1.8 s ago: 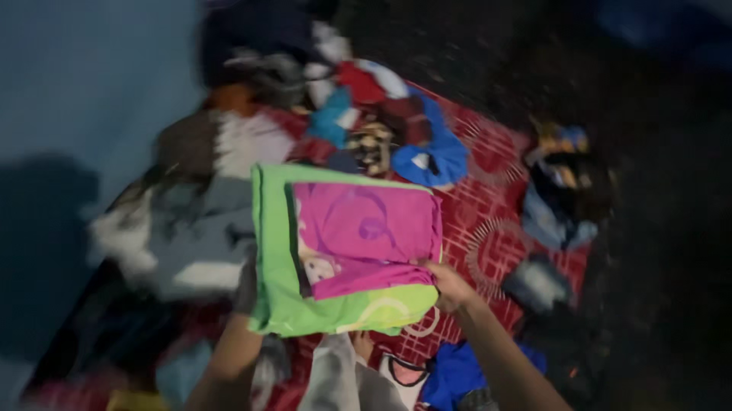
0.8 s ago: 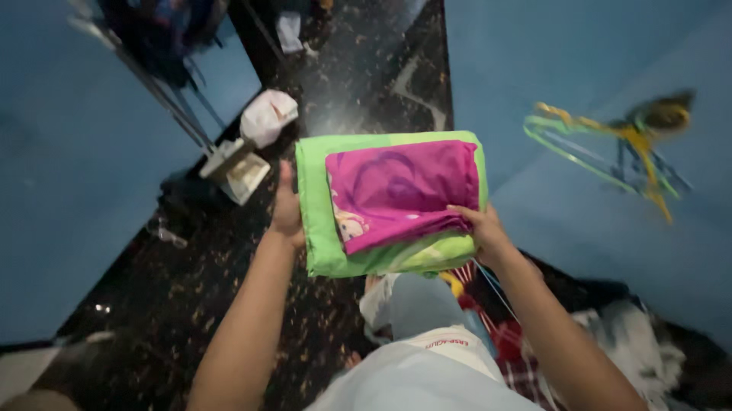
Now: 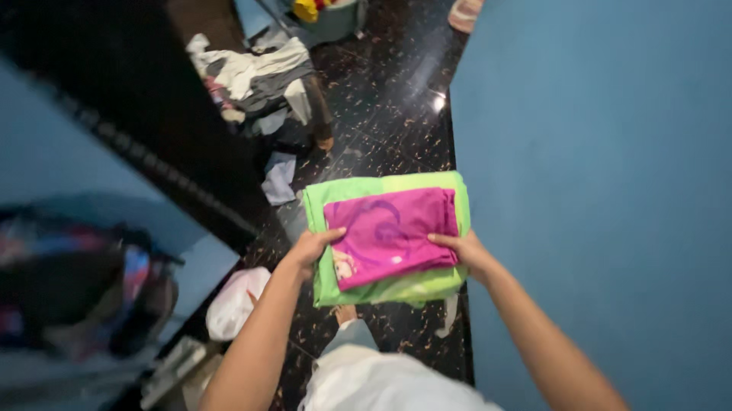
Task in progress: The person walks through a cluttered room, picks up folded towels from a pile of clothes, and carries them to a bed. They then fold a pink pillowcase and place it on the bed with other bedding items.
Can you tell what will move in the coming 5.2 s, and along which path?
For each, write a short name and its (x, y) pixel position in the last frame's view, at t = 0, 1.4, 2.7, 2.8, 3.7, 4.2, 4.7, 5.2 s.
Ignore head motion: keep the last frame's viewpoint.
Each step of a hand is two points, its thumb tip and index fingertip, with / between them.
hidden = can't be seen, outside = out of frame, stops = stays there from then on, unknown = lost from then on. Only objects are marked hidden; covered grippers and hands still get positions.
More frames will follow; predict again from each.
folded green sheet: (389, 288) outside outside outside outside outside outside outside
pink printed pillowcase: (391, 236) outside outside outside outside outside outside outside
left hand: (344, 232)/(347, 228) outside outside outside outside outside outside outside
right hand: (428, 237)/(435, 226) outside outside outside outside outside outside outside

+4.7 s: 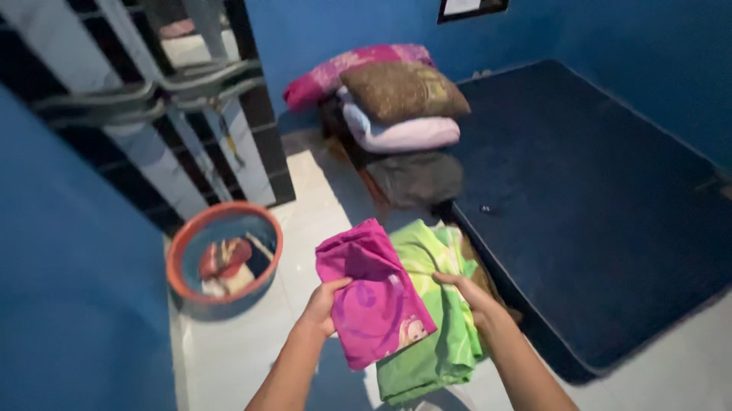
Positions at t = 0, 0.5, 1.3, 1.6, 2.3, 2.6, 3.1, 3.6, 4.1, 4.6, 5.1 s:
folded green sheet: (440, 311) (406, 138) (366, 43) (361, 51) stops
pink printed pillowcase: (372, 293) (337, 158) (307, 67) (345, 48) (442, 75) (444, 75) (429, 106) (427, 120) (422, 100) (433, 99) (444, 144)
left hand: (350, 281)/(364, 281) (321, 150)/(329, 149) (295, 63)/(301, 67) (333, 43)/(342, 50) (438, 80)/(441, 85) (421, 75)/(428, 77) (394, 94)/(404, 99) (397, 76)/(409, 85) (416, 64)/(428, 74) (415, 64)/(421, 76) (401, 95)/(399, 101)
right hand: (433, 277)/(421, 286) (414, 119)/(407, 124) (383, 39)/(375, 45) (376, 45)/(375, 55) (450, 71)/(442, 77) (470, 76)/(458, 80) (473, 98)/(471, 98) (494, 112)/(492, 110) (483, 121)/(483, 119) (472, 100)/(470, 109) (525, 140)/(532, 146)

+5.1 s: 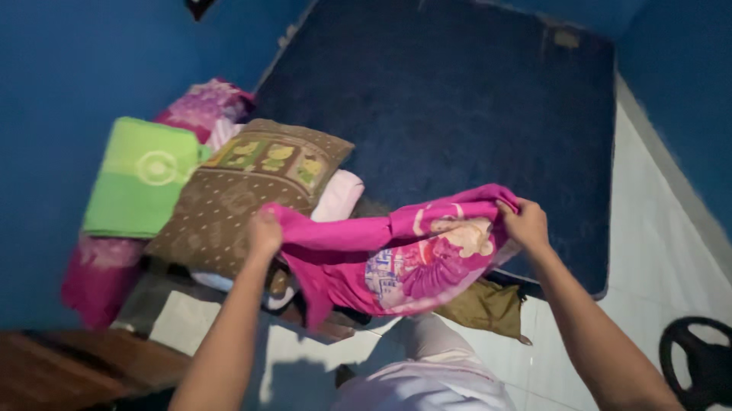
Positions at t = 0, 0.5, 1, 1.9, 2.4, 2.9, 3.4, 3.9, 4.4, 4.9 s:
pink printed pillowcase: (395, 257) (462, 250) (451, 230) (395, 222) (364, 282) (368, 347) (394, 350) (463, 339) (439, 288) (340, 311)
left hand: (270, 210)/(270, 214) (415, 227)/(410, 233) (426, 225)/(422, 220) (376, 254)/(356, 244) (377, 228)/(395, 229) (356, 278)/(372, 276) (389, 326)/(388, 282) (369, 289)/(373, 273) (389, 278)/(403, 253) (302, 239)/(310, 236)
right hand: (496, 202)/(503, 199) (487, 195)/(494, 203) (463, 220)/(473, 225) (406, 199)/(404, 197) (419, 292)/(410, 274) (416, 317)/(412, 300) (437, 327)/(413, 308) (519, 282)/(511, 271) (431, 292)/(477, 264) outside

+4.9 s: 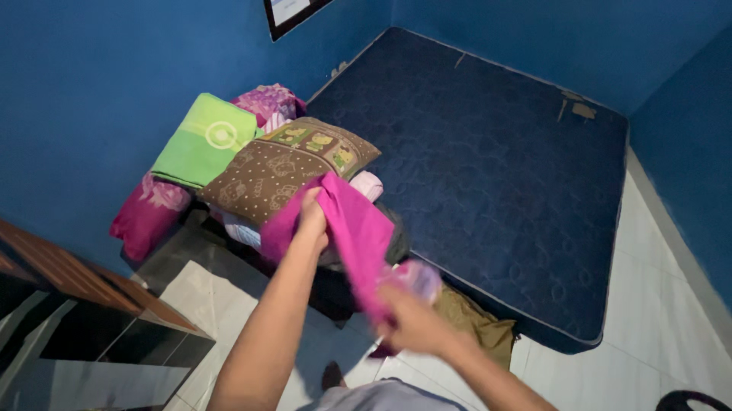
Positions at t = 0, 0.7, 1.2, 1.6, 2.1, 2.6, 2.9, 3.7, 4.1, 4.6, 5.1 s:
pink printed pillowcase: (352, 240) (379, 304) (264, 268) (302, 153) (336, 188) (316, 125) (303, 143) (295, 161) (304, 162) (288, 182) (306, 187)
brown polka-dot pillow: (288, 167) (288, 167) (288, 167) (288, 167) (288, 167) (288, 167) (269, 175) (214, 198) (212, 194) hidden hidden
left hand: (332, 187)/(338, 189) (357, 240)/(371, 243) (195, 228)/(186, 227) (264, 91)/(270, 99) (316, 132)/(315, 134) (274, 69)/(284, 70) (270, 83)/(281, 93) (282, 100)/(289, 105) (281, 120)/(287, 128) (272, 127)/(280, 133) (251, 119)/(264, 117)
right hand: (383, 326)/(378, 315) (420, 260)/(386, 254) (312, 261)/(298, 261) (364, 134)/(355, 136) (379, 180)/(384, 191) (383, 129)/(374, 128) (361, 108)/(351, 117) (332, 148)/(324, 157) (346, 116)/(339, 133) (327, 156)/(314, 163) (360, 182)/(350, 189)

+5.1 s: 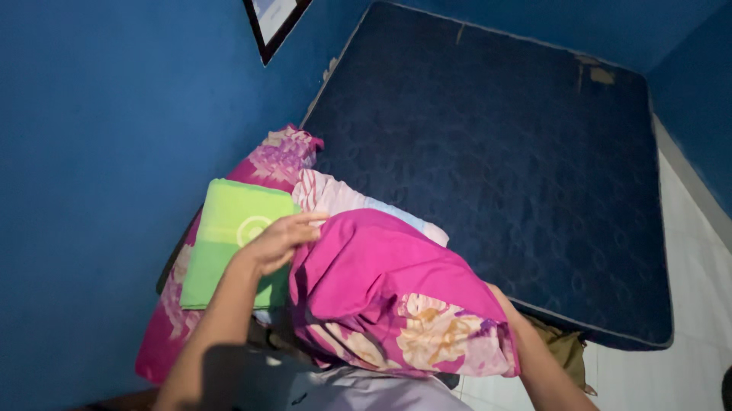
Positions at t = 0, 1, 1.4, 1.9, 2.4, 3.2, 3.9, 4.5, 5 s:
pink printed pillowcase: (395, 297) (383, 303) (394, 300) (377, 306) (388, 274) (379, 272) (378, 266) (379, 254) (377, 253)
left hand: (316, 235)/(327, 221) (324, 257)/(336, 260) (346, 234)/(358, 240) (322, 240)/(330, 239) (321, 237)/(321, 234) (328, 231)/(324, 239) (315, 272)/(317, 279) (310, 247)/(323, 251) (287, 289)/(297, 290)
right hand: (467, 286)/(451, 291) (449, 277)/(435, 273) (467, 275)/(452, 271) (438, 300)/(422, 297) (466, 256)/(447, 252) (437, 274)/(416, 274) (430, 301)/(415, 299) (433, 286)/(411, 282) (428, 324)/(440, 314)

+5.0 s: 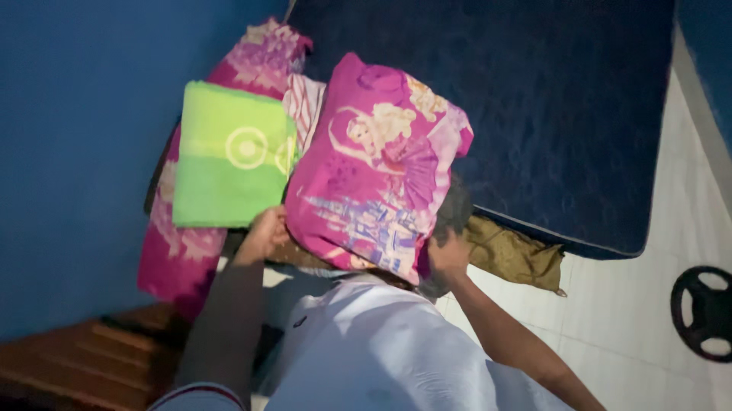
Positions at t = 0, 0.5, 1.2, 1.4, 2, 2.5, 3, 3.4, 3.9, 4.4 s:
pink printed pillowcase: (377, 169) (374, 160) (379, 175) (379, 175) (500, 76) (388, 144) (347, 133) (337, 120) (331, 130) (358, 127)
brown polka-dot pillow: (300, 251) (320, 252) (351, 290) (351, 290) (493, 190) (396, 273) (384, 251) (374, 214) (397, 209) (395, 196)
left hand: (285, 207)/(295, 208) (291, 244)/(277, 215) (321, 224)/(309, 167) (322, 254)/(315, 201) (432, 91)/(420, 66) (326, 100)/(323, 117) (327, 111)/(308, 83) (317, 88)/(301, 71) (353, 144)/(344, 132) (345, 138)/(340, 140)
right hand: (429, 239)/(441, 229) (387, 264)/(385, 234) (418, 198)/(439, 157) (436, 223)/(459, 186) (504, 191)/(522, 168) (493, 246)/(481, 199) (379, 157)/(378, 149) (366, 161)/(363, 143) (383, 132)/(382, 132) (365, 141)/(376, 111)

